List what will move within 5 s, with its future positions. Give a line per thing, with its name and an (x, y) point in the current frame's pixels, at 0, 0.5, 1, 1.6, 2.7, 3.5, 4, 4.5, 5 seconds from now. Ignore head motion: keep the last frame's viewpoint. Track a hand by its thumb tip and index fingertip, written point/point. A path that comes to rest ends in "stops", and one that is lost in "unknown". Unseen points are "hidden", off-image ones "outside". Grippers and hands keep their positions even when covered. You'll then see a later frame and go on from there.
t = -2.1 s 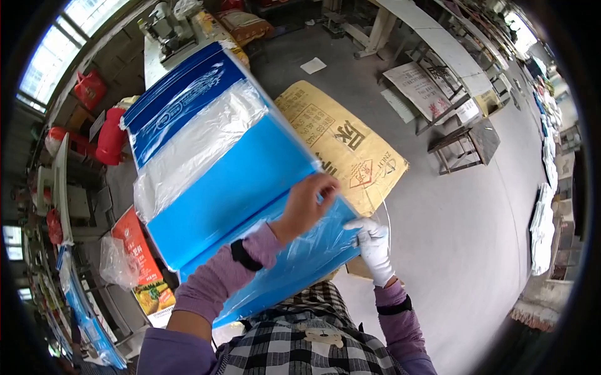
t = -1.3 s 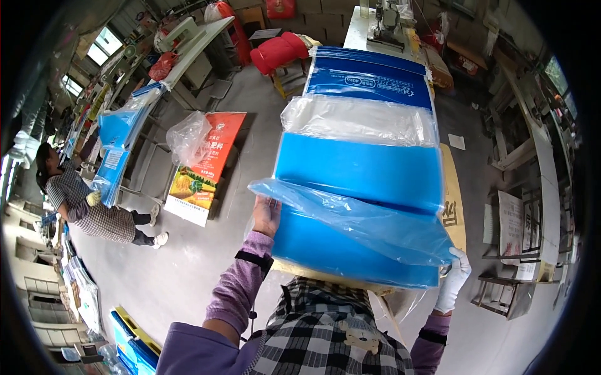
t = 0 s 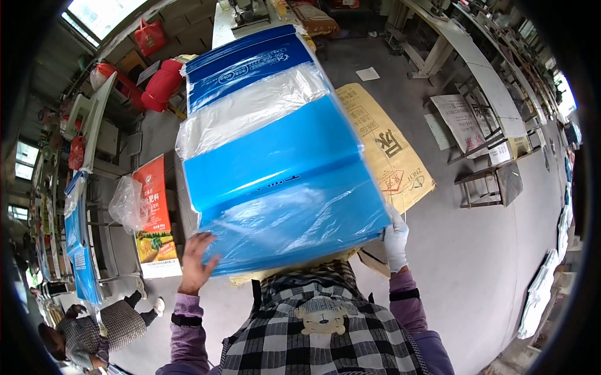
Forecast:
clear plastic sleeve: (291, 223) (270, 224) (282, 231) (278, 228) (278, 228) hidden hidden hidden hidden
clear plastic sleeve: (252, 111) (252, 111) (252, 111) (252, 111) (254, 139) (301, 255) (309, 238) (316, 237) (304, 242)
blue woven sack: (289, 216) (273, 220) (280, 224) (278, 219) stops
left hand: (219, 256)/(214, 238) (304, 262)/(307, 238) (202, 255)/(196, 246) (184, 220)/(183, 210) (214, 226)/(205, 223) (337, 277)/(340, 272) (350, 246)/(338, 246) (340, 233)/(330, 228) (343, 217)/(318, 217)
right hand: (390, 224)/(386, 206) (391, 222)/(385, 208) (392, 228)/(382, 213) (397, 230)/(386, 214) (313, 212)/(310, 198) (383, 244)/(367, 225) (335, 259)/(343, 238) (370, 231)/(374, 233) (341, 229)/(346, 225)

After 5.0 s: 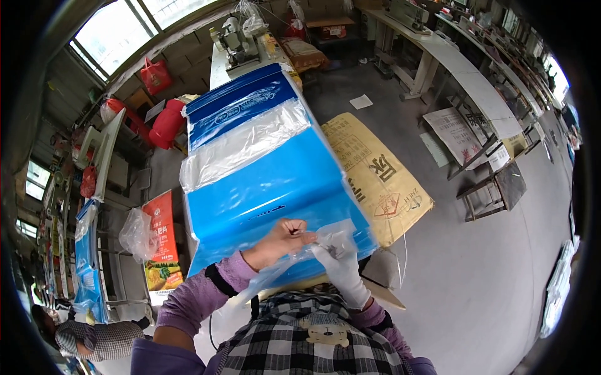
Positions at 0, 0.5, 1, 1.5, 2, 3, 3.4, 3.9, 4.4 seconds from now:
clear plastic sleeve: (286, 264) (264, 238) (280, 234) (274, 234) (284, 239) (275, 239) (260, 245) (257, 232) (264, 242)
blue woven sack: (263, 186) (263, 186) (263, 186) (263, 186) (263, 186) (267, 223) (247, 231) (243, 220) (247, 229)
left hand: (315, 238)/(291, 239) (287, 178)/(287, 170) (318, 191)/(328, 181) (322, 202)/(327, 189) (317, 197)/(328, 189) (203, 249)/(212, 238) (178, 264)/(182, 256) (178, 243)/(186, 240) (186, 247)/(193, 251)
right hand: (313, 249)/(319, 245) (318, 246)/(325, 227) (356, 208)/(348, 204) (343, 200)/(338, 203) (339, 191)/(341, 188) (355, 202)/(350, 196) (355, 192)/(354, 190) (361, 187)/(360, 187) (365, 199)/(363, 201)

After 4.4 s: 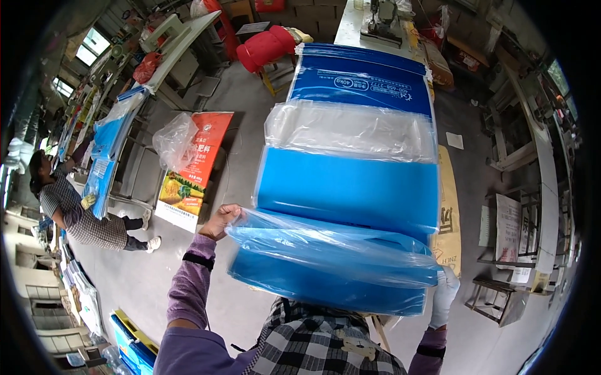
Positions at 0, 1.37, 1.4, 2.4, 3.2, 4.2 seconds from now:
clear plastic sleeve: (331, 251) (350, 277) (350, 279) (344, 281) (353, 281) (356, 263)
blue woven sack: (333, 242) (401, 251) (401, 251) (412, 287) (405, 292) (444, 282)
left hand: (239, 208)/(244, 215) (389, 268)/(383, 274) (388, 266)/(383, 273) (368, 290)/(367, 280) (388, 276)/(380, 277) (411, 299)/(416, 276)
right hand: (440, 269)/(436, 268) (423, 294)/(423, 275) (423, 295)/(422, 276) (426, 296)/(437, 277) (418, 298)/(425, 290) (433, 265)/(427, 262)

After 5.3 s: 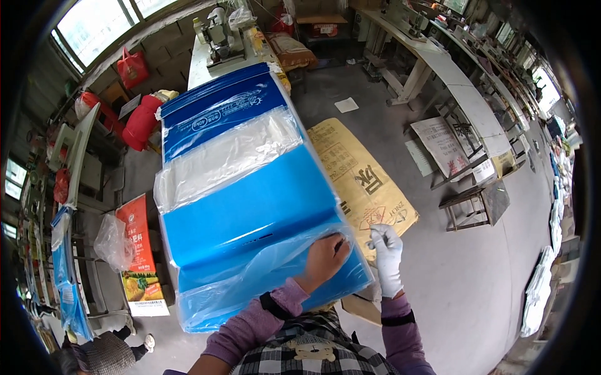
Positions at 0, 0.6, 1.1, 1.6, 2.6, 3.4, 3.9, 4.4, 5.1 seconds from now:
clear plastic sleeve: (268, 272) (287, 240) (264, 286) (257, 292) (250, 284) (259, 282) (283, 282) (280, 284) (261, 282)
blue woven sack: (265, 266) (284, 250) (262, 280) (254, 287) (249, 277) (260, 277) (279, 275) (271, 274) (257, 274)
left hand: (345, 242)/(342, 244) (328, 200)/(323, 211) (334, 277)/(337, 253) (209, 316)/(207, 312) (172, 273)/(176, 275) (177, 268)/(182, 268) (243, 266)/(247, 256) (346, 226)/(338, 227) (182, 204)/(179, 199)
right hand: (371, 235)/(373, 228) (302, 232)/(301, 232) (358, 254)/(358, 236) (376, 260)/(362, 244) (383, 255)/(377, 243) (374, 261)/(370, 246) (373, 268)/(366, 250) (364, 273)/(353, 268) (401, 278)/(408, 261)

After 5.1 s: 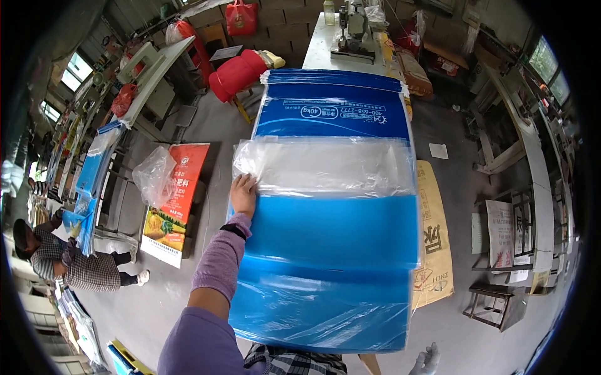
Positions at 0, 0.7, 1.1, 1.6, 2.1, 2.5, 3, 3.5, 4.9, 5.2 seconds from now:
clear plastic sleeve: (327, 168) (319, 170) (325, 168) (340, 176) (355, 291) (339, 324) (361, 344) (350, 346) (343, 306) (338, 307)
left hand: (254, 185)/(253, 178) (267, 181)/(265, 161) (249, 161)/(245, 159) (266, 202)/(254, 200) (252, 367)/(255, 367) (319, 328)/(320, 306) (343, 345)/(321, 343) (336, 351)/(320, 345) (392, 285)/(393, 288) (405, 299)/(414, 292)
right hand: (423, 354)/(436, 342) (409, 351)/(416, 342) (408, 354)/(412, 347) (374, 345)/(384, 329) (303, 348)/(335, 311) (304, 357)/(321, 334) (350, 367)/(356, 348) (346, 360)/(351, 355) (398, 332)/(402, 329) (390, 324)/(413, 312)

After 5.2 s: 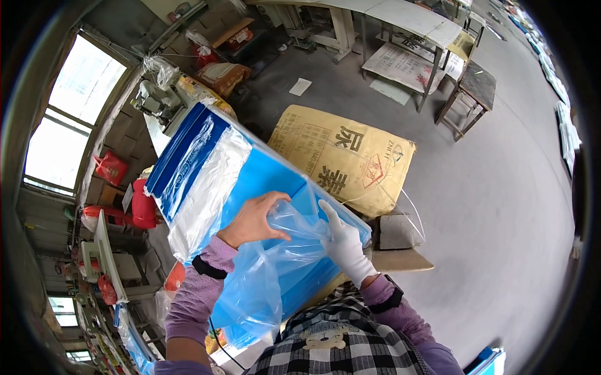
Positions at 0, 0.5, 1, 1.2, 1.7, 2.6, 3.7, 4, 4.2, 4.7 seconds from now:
clear plastic sleeve: (268, 261) (273, 244) (277, 241) (277, 242) (261, 250) (260, 281) (241, 256) (243, 253) (243, 249) (248, 245)
blue woven sack: (261, 180) (261, 180) (261, 180) (261, 180) (265, 252) (268, 262) (258, 247) (258, 243) (256, 240) (258, 237)
left hand: (286, 210)/(285, 200) (285, 210)/(290, 201) (283, 217)/(288, 203) (281, 217)/(281, 205) (299, 246)/(307, 222) (222, 326)/(216, 325) (192, 306)/(196, 300) (191, 297)/(201, 293) (208, 279)/(218, 273) (246, 256)/(251, 249)
right hand: (321, 232)/(323, 207) (320, 197)/(313, 201) (333, 196)/(333, 192) (337, 192)/(339, 187) (321, 205)/(325, 203) (333, 186)/(334, 185) (315, 166)/(318, 174) (315, 166)/(317, 173) (312, 167)/(315, 174) (301, 164)/(303, 171)

